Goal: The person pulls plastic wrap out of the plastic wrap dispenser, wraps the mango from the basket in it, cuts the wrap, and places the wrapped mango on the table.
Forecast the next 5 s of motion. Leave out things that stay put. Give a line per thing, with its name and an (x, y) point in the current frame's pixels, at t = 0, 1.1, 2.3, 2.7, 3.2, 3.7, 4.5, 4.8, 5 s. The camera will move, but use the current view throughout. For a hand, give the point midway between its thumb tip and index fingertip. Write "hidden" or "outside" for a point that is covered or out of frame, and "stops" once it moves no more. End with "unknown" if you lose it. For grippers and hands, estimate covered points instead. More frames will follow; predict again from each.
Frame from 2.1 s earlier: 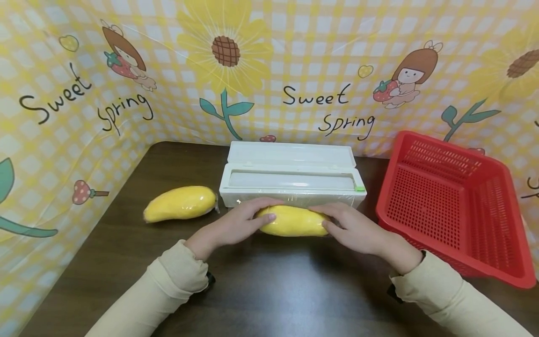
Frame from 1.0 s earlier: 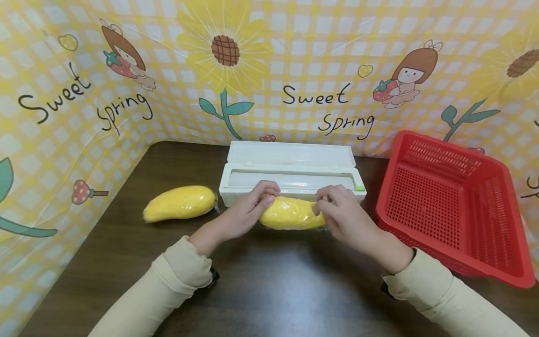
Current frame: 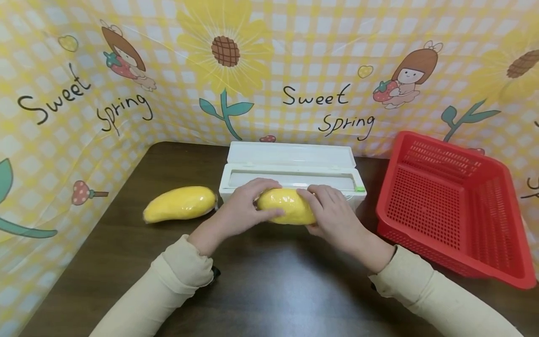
left hand: (274, 199) (265, 200) (264, 208) (263, 210) (263, 211) stops

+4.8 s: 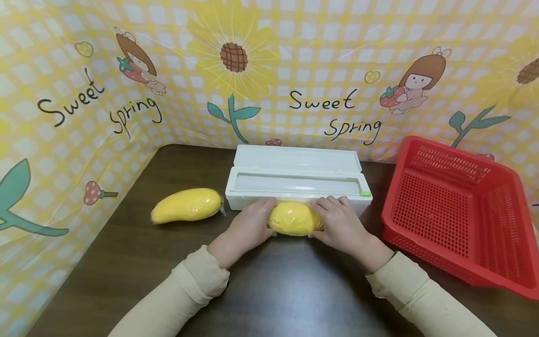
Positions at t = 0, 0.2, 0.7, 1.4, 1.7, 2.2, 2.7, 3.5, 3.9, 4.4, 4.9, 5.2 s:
right hand: (299, 219) (298, 221) (303, 219) (305, 218) (305, 218) (306, 219) (307, 223) (307, 225) (307, 227) (307, 225) (308, 225) (311, 223)

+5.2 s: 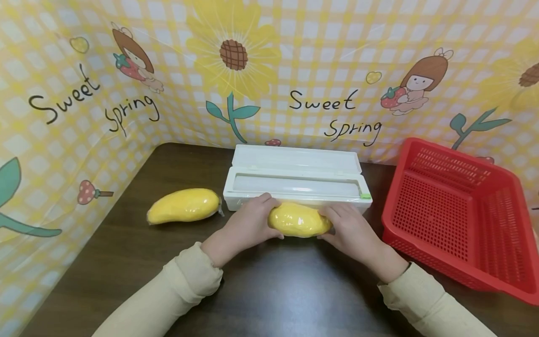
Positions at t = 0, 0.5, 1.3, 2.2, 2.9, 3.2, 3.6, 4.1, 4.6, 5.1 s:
yellow mango: (299, 220) (299, 220) (298, 223) (300, 216) (303, 204) stops
clear plastic wrap sheet: (299, 212) (299, 212) (298, 214) (300, 208) (303, 200) stops
left hand: (274, 221) (273, 222) (273, 226) (276, 208) (277, 190) (279, 202) (271, 200) (275, 202) (272, 204) (271, 205)
right hand: (310, 225) (310, 225) (309, 225) (312, 214) (310, 209) stops

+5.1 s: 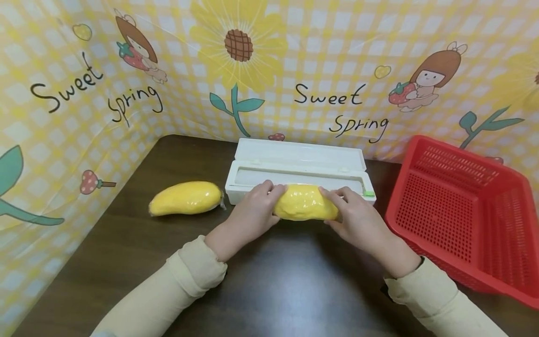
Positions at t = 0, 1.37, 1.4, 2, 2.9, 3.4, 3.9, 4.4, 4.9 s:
yellow mango: (305, 202) (302, 211) (302, 211) (302, 216) stops
clear plastic wrap sheet: (305, 197) (303, 204) (302, 204) (302, 207) stops
left hand: (274, 201) (272, 214) (272, 215) (271, 219) (270, 219) (273, 219) (275, 217) (273, 220) (273, 221)
right hand: (313, 205) (311, 213) (311, 214) (309, 217) (309, 219) stops

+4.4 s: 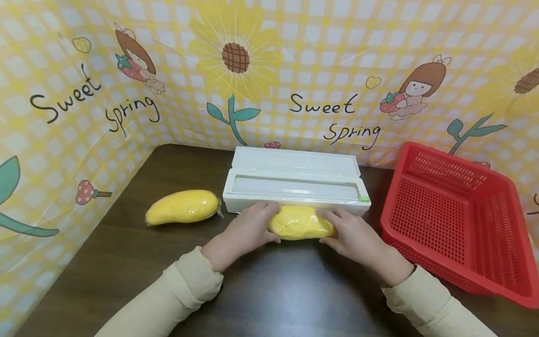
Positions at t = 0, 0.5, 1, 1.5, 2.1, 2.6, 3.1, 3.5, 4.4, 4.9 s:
right hand: (309, 226) (309, 226) (309, 228) (308, 228) (309, 229) (309, 231) (309, 229) (309, 230) (312, 231) (328, 223)

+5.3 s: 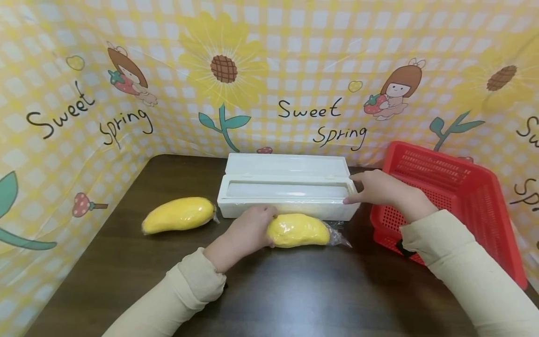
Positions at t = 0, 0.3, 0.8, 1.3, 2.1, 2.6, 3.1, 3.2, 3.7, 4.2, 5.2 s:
yellow mango: (298, 230) (301, 229) (315, 226) stops
clear plastic wrap sheet: (298, 220) (301, 219) (331, 218) stops
green slide cutter: hidden hidden hidden hidden hidden hidden hidden hidden (326, 196) (304, 195) (285, 195)
left hand: (266, 230) (268, 231) (313, 199) (340, 197) (335, 196) (333, 196) (331, 196) (329, 195) (307, 194) (285, 193) (265, 193)
right hand: (334, 193) (338, 203) stops

